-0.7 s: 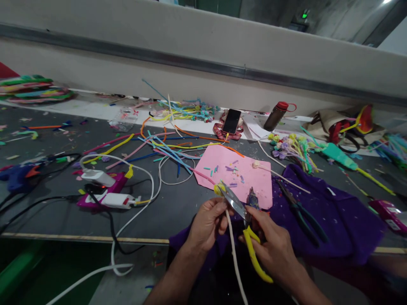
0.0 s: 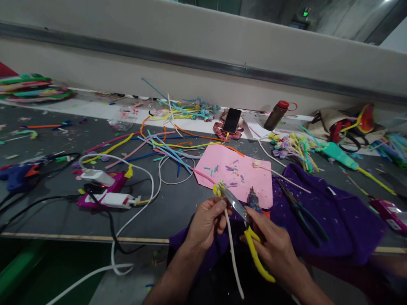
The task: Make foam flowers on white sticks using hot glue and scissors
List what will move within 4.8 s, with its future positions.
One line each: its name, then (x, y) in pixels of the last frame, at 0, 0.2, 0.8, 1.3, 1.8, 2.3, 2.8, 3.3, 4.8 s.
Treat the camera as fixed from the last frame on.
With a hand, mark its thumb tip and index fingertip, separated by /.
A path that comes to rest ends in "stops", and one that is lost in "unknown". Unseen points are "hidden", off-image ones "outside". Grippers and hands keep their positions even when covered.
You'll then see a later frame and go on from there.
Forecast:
yellow foam flower on white stick: (231, 238) (232, 239) (234, 241) (234, 241) (225, 240) (226, 241) (225, 232) (225, 232) (221, 228)
yellow-handled scissors: (249, 230) (249, 231) (249, 227) (249, 227) (260, 231) (258, 233) (251, 232) (250, 232) (314, 213)
left hand: (227, 201)/(227, 209) (227, 201)/(229, 209) (230, 203)/(230, 211) (232, 204)/(232, 212) (228, 202)/(227, 207) (226, 201)/(226, 207) (227, 205)/(224, 211) (228, 205)/(225, 211) (223, 199)/(225, 200)
right hand: (249, 235)/(247, 211) (251, 236)/(247, 211) (247, 233)/(249, 208) (252, 232)/(249, 208) (255, 239)/(255, 211) (254, 242)/(255, 213) (248, 238)/(249, 212) (250, 237)/(249, 213) (314, 213)/(310, 201)

